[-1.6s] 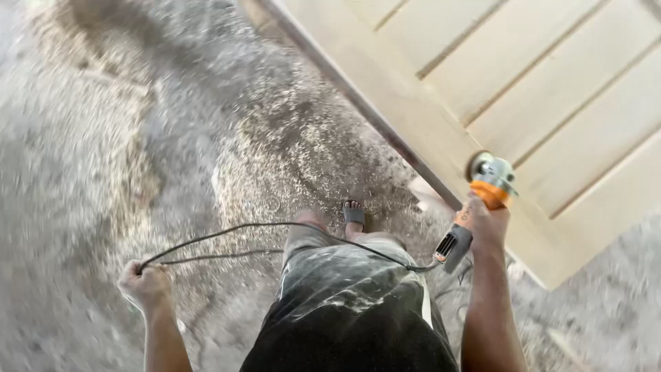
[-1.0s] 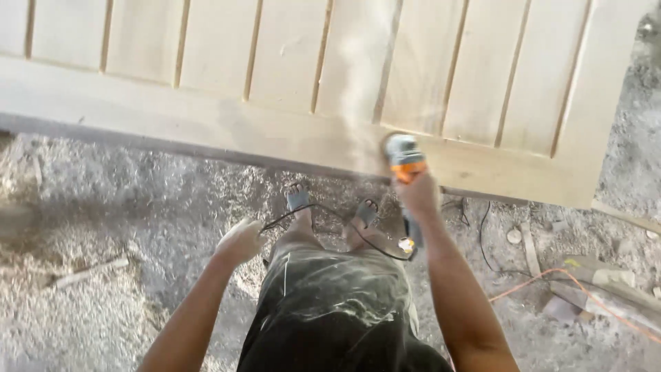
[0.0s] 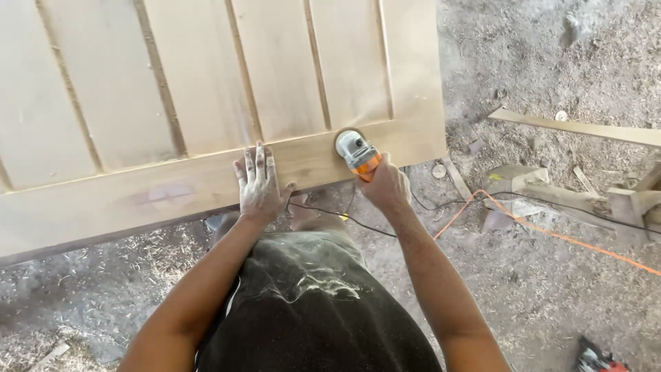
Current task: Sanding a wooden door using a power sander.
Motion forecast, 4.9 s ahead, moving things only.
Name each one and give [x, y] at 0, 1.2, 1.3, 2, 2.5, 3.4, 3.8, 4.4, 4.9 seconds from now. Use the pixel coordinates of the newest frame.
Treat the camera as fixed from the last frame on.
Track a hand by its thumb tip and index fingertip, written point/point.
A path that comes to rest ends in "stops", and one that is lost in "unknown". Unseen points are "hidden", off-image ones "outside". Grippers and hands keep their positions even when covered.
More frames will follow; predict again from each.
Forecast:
orange and grey corded power sander: [362, 160] [385, 152] [390, 152] [236, 184] [239, 212] [373, 188] [445, 178] [455, 160] [457, 160]
left hand: [292, 183]/[262, 147] [306, 179]/[278, 139] [297, 180]/[269, 140] [147, 197]/[110, 178] [123, 199]/[86, 182] [274, 182]/[206, 157] stops
right hand: [360, 179]/[378, 165] [377, 166]/[397, 157] [381, 163]/[395, 151] [236, 205]/[253, 186] [233, 228]/[254, 214] [370, 204]/[387, 195] [434, 191]/[449, 185] [441, 171]/[454, 165] [443, 168]/[454, 160]

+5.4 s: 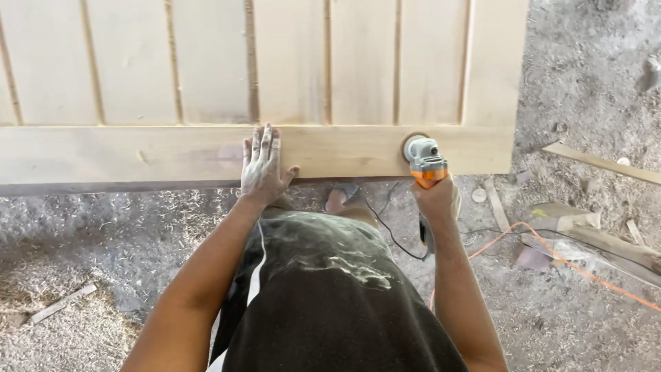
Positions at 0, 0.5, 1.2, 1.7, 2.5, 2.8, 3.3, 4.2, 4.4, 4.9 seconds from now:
orange and grey corded power sander: [429, 169] [291, 164] [385, 174] [486, 179] [354, 151] [284, 148] [340, 156] [525, 168] [498, 186] [436, 188]
left hand: [299, 167]/[269, 127] [218, 152]/[214, 130] [274, 146]/[236, 122] [347, 159]/[304, 116] [267, 156]/[236, 124] [218, 148]/[207, 123] [267, 152]/[260, 126] [361, 170]/[346, 126] [362, 170]/[348, 127] [303, 172]/[288, 132]
right hand: [415, 184]/[434, 177] [286, 184]/[306, 170] [378, 189]/[397, 179] [472, 192]/[489, 186] [345, 169]/[366, 157] [283, 170]/[300, 154] [341, 177]/[357, 163] [505, 174]/[520, 174] [482, 195]/[498, 190] [419, 197]/[435, 190]

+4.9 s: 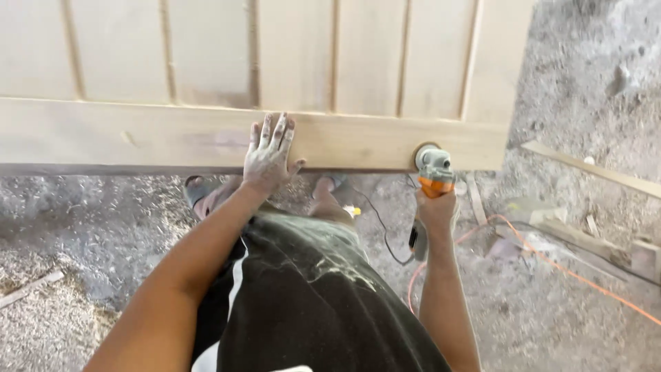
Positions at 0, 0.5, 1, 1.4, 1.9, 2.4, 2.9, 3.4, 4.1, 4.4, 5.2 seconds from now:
orange and grey corded power sander: [436, 182] [265, 183] [344, 181] [438, 191] [501, 180] [432, 151] [261, 141] [62, 126] [27, 135] [41, 140] [199, 142]
left hand: [306, 161]/[292, 119] [139, 157]/[97, 117] [216, 161]/[188, 116] [314, 162]/[299, 117] [316, 162]/[308, 121] [275, 162]/[272, 126] [102, 141]/[67, 100] outside outside outside [40, 132]/outside
right hand: [420, 190]/[434, 184] [251, 193]/[270, 190] [333, 195]/[350, 189] [425, 202]/[444, 197] [483, 184]/[497, 184] [416, 161]/[431, 155] [243, 153]/[263, 147] [52, 148]/[83, 135] [26, 157]/[52, 138] [44, 163]/[65, 145] [189, 161]/[215, 151]

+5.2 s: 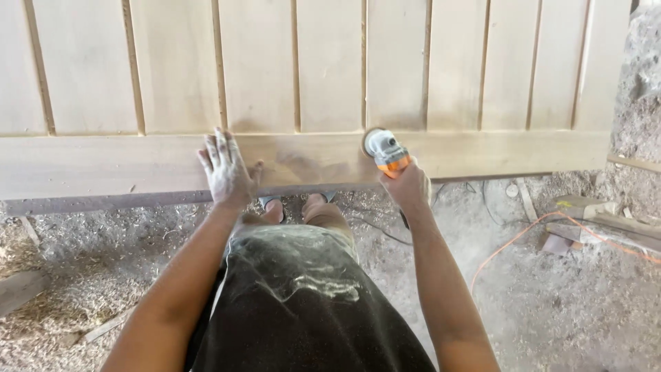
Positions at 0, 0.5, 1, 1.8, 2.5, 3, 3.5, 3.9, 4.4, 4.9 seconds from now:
orange and grey corded power sander: [389, 158] [452, 168] [327, 171] [256, 179] [263, 188] [294, 194] [346, 196] [396, 191] [460, 192] [380, 175]
left hand: [259, 158]/[219, 130] [243, 169]/[209, 136] [204, 161]/[191, 131] [183, 162]/[182, 133] [181, 159]/[183, 135] [183, 155]/[182, 132] [274, 169]/[247, 131] [305, 171]/[269, 128] [314, 170]/[269, 127] [259, 165]/[229, 129]
right hand: [383, 174]/[401, 164] [436, 173]/[448, 164] [315, 187]/[334, 177] [249, 201]/[273, 189] [257, 206]/[276, 197] [291, 214]/[306, 203] [340, 213]/[356, 205] [388, 207]/[406, 200] [448, 203]/[464, 196] [366, 184]/[387, 179]

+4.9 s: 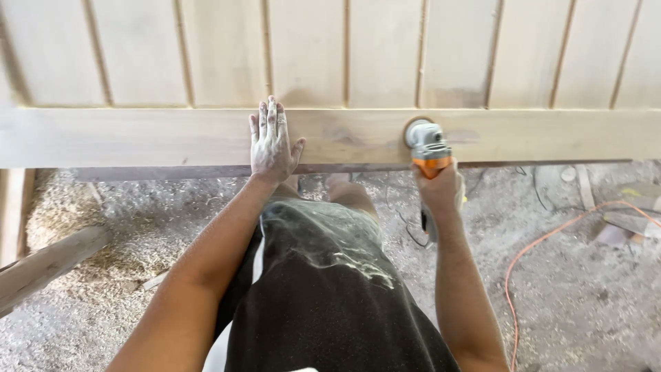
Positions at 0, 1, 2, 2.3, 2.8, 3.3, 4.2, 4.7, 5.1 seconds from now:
orange and grey corded power sander: [431, 156] [357, 163] [480, 166] [527, 172] [404, 145] [287, 156] [402, 157] [482, 156] [502, 148]
left hand: [305, 142]/[276, 104] [251, 124]/[232, 99] [340, 134]/[317, 103] [331, 141]/[309, 109] [277, 133]/[258, 101] [234, 122]/[230, 101] [317, 135]/[302, 105] [348, 142]/[305, 100] [340, 149]/[303, 106]
right hand: [415, 166]/[438, 161] [356, 182]/[371, 172] [471, 183]/[489, 173] [508, 179]/[526, 173] [392, 159]/[408, 153] [291, 174]/[309, 161] [395, 174]/[414, 166] [470, 171]/[487, 162] [482, 153]/[493, 150]

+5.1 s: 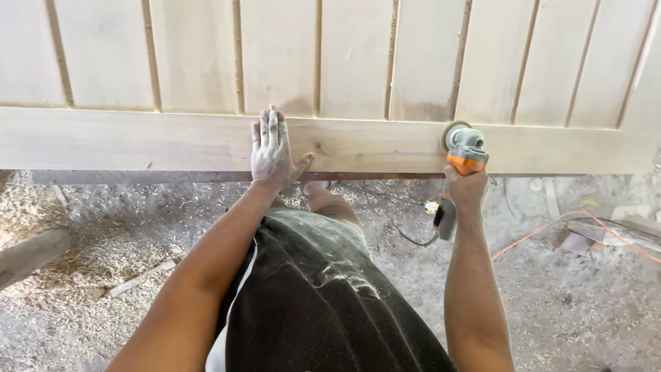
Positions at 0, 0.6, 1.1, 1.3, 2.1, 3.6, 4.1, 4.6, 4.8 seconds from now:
orange and grey corded power sander: [467, 159] [291, 136] [306, 152] [356, 158] [427, 176] [31, 145] [44, 169] [66, 162] [67, 162]
left hand: [311, 155]/[273, 112] [201, 132]/[178, 108] [184, 127]/[164, 107] [185, 125]/[161, 105] [259, 174]/[250, 137] outside outside outside outside
right hand: [448, 163]/[459, 161] [281, 157]/[302, 152] [303, 175]/[317, 162] [348, 175]/[364, 165] [411, 180]/[425, 173] [28, 171]/[52, 153] [34, 189]/[62, 179] [61, 184]/[84, 175] [60, 184]/[83, 176]

